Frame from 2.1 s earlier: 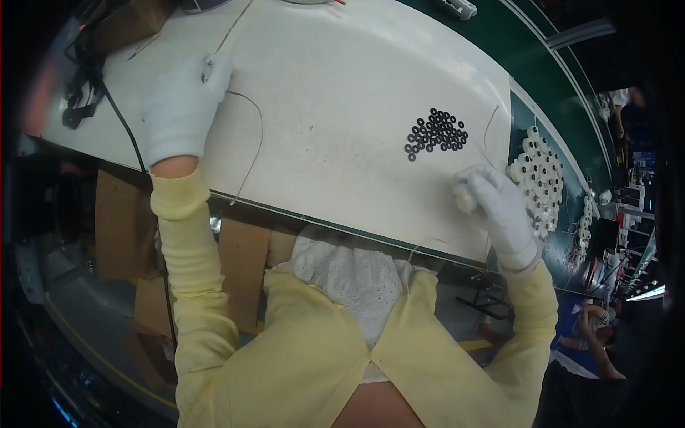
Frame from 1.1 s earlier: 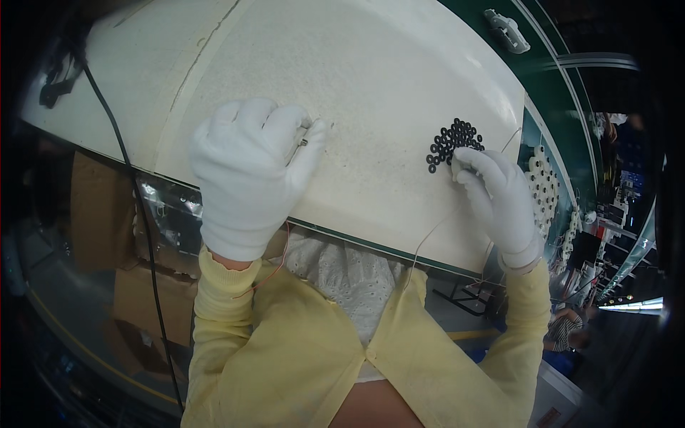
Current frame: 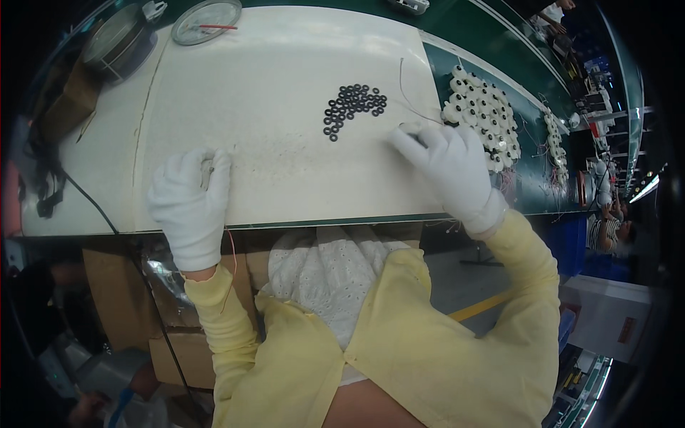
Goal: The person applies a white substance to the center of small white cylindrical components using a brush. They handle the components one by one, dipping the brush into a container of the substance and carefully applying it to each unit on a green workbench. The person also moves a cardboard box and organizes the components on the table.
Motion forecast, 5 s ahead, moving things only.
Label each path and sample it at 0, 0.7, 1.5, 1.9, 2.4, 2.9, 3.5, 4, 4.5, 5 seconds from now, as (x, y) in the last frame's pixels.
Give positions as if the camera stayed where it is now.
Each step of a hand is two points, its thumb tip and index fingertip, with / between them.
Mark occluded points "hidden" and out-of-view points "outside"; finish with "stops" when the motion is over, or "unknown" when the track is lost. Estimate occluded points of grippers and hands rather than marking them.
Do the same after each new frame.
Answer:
white gear motor with wires: (411, 137) (398, 157) (473, 152) (473, 152) (473, 152) (473, 152) (473, 152) (473, 152) (473, 152) hidden
white gear motor with wires: (208, 169) (194, 171) hidden hidden hidden hidden (389, 216) (358, 215) (375, 153) (374, 149)
bundle of white motors with pink wires: hidden hidden hidden hidden hidden (170, 267) hidden (143, 105) (135, 132) (135, 132)
small black washer: (381, 151) (399, 150) hidden hidden hidden hidden hidden hidden hidden hidden
left hand: (220, 157)/(209, 157) (213, 160)/(201, 161) (276, 220)/(279, 205) (414, 215)/(407, 215) (162, 239)/(150, 233) (137, 265)/(142, 264) unknown
right hand: (420, 154)/(404, 137) (395, 172)/(408, 146) (455, 201)/(485, 152) (420, 194)/(382, 207) (419, 155)/(403, 196) (421, 175)/(405, 218) (392, 179)/(363, 196) (375, 186)/(341, 185) (380, 156)/(378, 135) (376, 139)/(372, 132)

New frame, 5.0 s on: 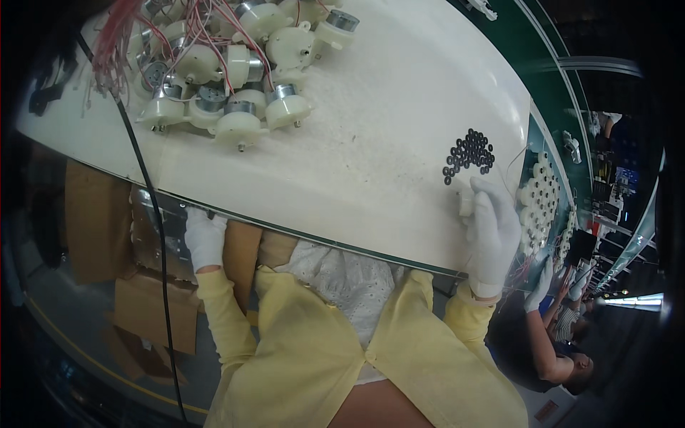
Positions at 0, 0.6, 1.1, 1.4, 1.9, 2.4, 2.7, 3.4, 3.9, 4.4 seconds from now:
white gear motor with wires: (468, 202) (460, 189) (453, 192) (451, 200) (449, 202) (471, 200) (502, 235) stops
silver foil bag: (158, 230) (158, 230) (158, 230) (158, 230) (181, 229) (173, 222) (160, 220) (151, 252) (104, 256) (169, 326)
small black washer: hidden hidden hidden hidden hidden (464, 189) (483, 208) hidden hidden hidden
left hand: (221, 209)/(204, 205) (219, 215)/(216, 211) (230, 214)/(218, 205) (193, 203)/(179, 201) (146, 193)/(128, 199) (144, 191)/(126, 198) (126, 200)/(115, 208) (122, 233)/(124, 241) (88, 290)/(94, 312) (191, 362)/(190, 361)
right hand: (477, 197)/(471, 183) (470, 188)/(475, 174) (461, 194)/(467, 176) (453, 202)/(462, 182) (454, 197)/(457, 184) (477, 197)/(476, 188) (500, 225)/(502, 215) (501, 208)/(525, 195) (457, 272)/(480, 238) (430, 248)/(423, 210)

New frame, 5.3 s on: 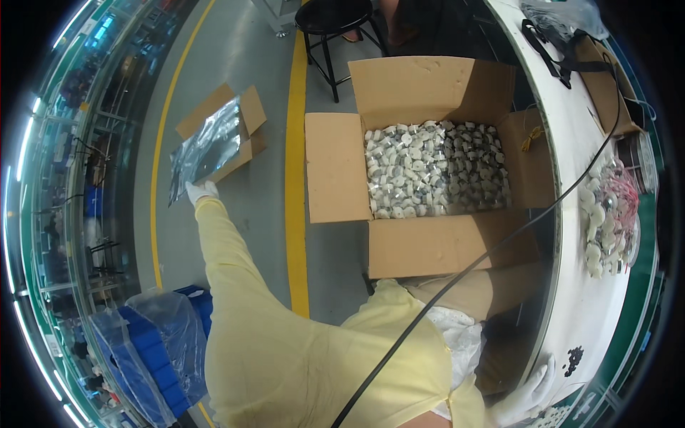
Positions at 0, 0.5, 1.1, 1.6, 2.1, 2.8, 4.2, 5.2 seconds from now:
silver foil bag: (207, 148) (231, 141) stops
small cutting blade: (596, 122) (596, 122) (596, 122) (596, 122) (588, 126) hidden (623, 221) (614, 213)
left hand: (195, 178)/(196, 179) (238, 218)/(246, 222) (446, 341)/(445, 342) (637, 143)/(639, 128) (588, 128)/(582, 117) unknown
right hand: (543, 368)/(549, 359) (546, 369)/(553, 364) (533, 361)/(548, 350) (520, 410)/(533, 390) outside unknown

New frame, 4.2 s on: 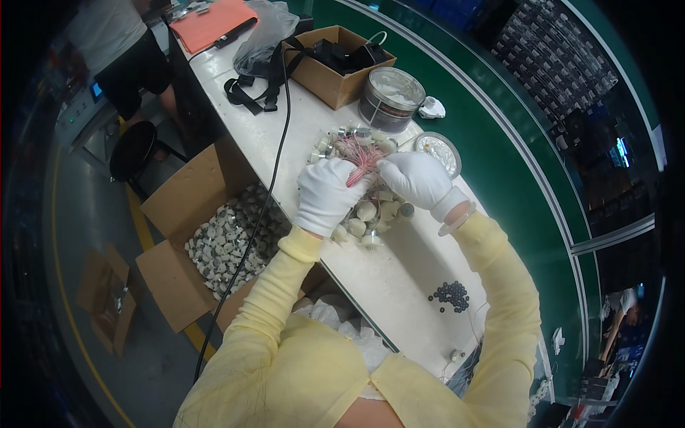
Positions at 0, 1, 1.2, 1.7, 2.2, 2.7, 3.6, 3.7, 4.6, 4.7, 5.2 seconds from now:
bundle of white motors with pink wires: (359, 187) (357, 188) (359, 187) (356, 188) (353, 186) (366, 187) (372, 188) (370, 186) (357, 183) (360, 184) (363, 169)
small cutting blade: (376, 168) (367, 169) (367, 168) (376, 140) (389, 102) (404, 52) (487, 86) (489, 89) (300, 94) stops
left hand: (369, 178)/(351, 177) (371, 177)/(351, 181) (371, 177)/(353, 177) (368, 174)/(351, 175) (365, 176)/(349, 177) (372, 180)/(368, 154) (382, 140)/(388, 124) (382, 106)/(384, 86) (360, 239)/(342, 197) (364, 240)/(344, 198) (379, 200)/(361, 159)
right hand: (383, 165)/(391, 175) (372, 160)/(378, 165) (369, 157)/(375, 169) (363, 149)/(364, 166) (362, 154)/(363, 158) (417, 61)/(392, 81) (515, 96)/(485, 114) (517, 101)/(488, 117) (332, 100)/(344, 78) (355, 116)/(360, 90) (399, 233)/(407, 197)

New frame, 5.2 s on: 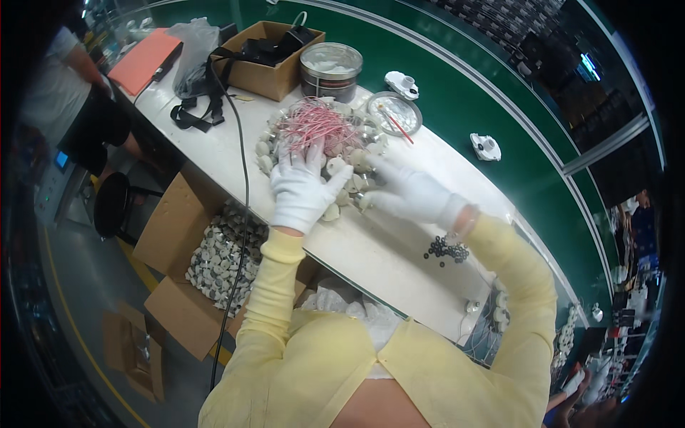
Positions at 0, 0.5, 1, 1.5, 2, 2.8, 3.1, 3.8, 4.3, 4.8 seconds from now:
bundle of white motors with pink wires: (319, 150) (318, 167) (320, 175) (324, 168) stops
red-handled brush: (397, 125) (397, 125) (397, 125) (397, 125) (397, 125) (379, 99) (365, 95) (393, 103) stops
left hand: (344, 175)/(315, 141) (327, 209)/(303, 178) (321, 188)/(289, 166) stops
right hand: (370, 200)/(369, 164) (338, 139)/(340, 121) (368, 147)/(368, 142) (419, 130)/(419, 133) (398, 116)/(406, 127) (383, 94)/(383, 90) (364, 83)/(368, 84) (393, 92)/(391, 100) (399, 89)/(394, 98) (400, 88)/(399, 97)

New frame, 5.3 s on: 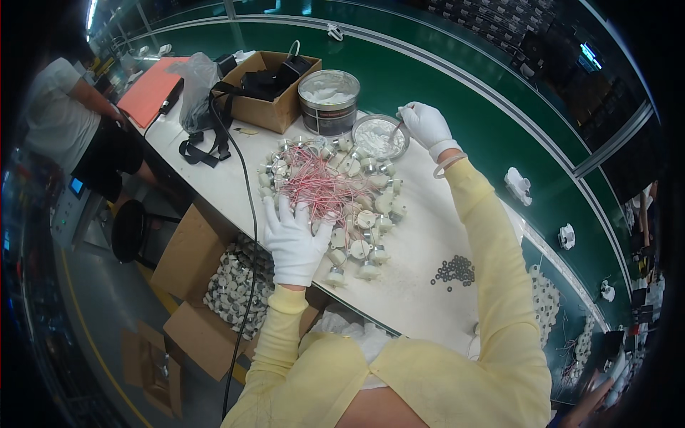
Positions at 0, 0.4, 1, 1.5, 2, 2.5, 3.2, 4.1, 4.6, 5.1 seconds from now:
white gear motor with wires: (478, 328) (478, 328) (478, 328) (478, 328) (478, 328) (478, 328) (500, 325) stops
red-handled brush: (398, 127) (404, 129) (519, 191) (563, 284) (555, 274) (564, 278) (561, 288) (553, 272) stops
small black washer: hidden hidden hidden (486, 324) (486, 324) (486, 324) (507, 322) stops
left hand: (329, 219)/(299, 201) (330, 219)/(300, 200) (300, 245)/(286, 222) (404, 312)/(417, 295) (403, 308)/(412, 294) (454, 342)/(458, 335) (475, 334)/(478, 328) (438, 341)/(427, 341) stops
right hand: (401, 108)/(403, 116) (409, 110)/(409, 120) (554, 166)/(531, 169) (582, 283)/(571, 277) (569, 273)/(561, 269) (582, 280)/(574, 273) (577, 289)/(570, 283) (564, 271)/(556, 265) stops

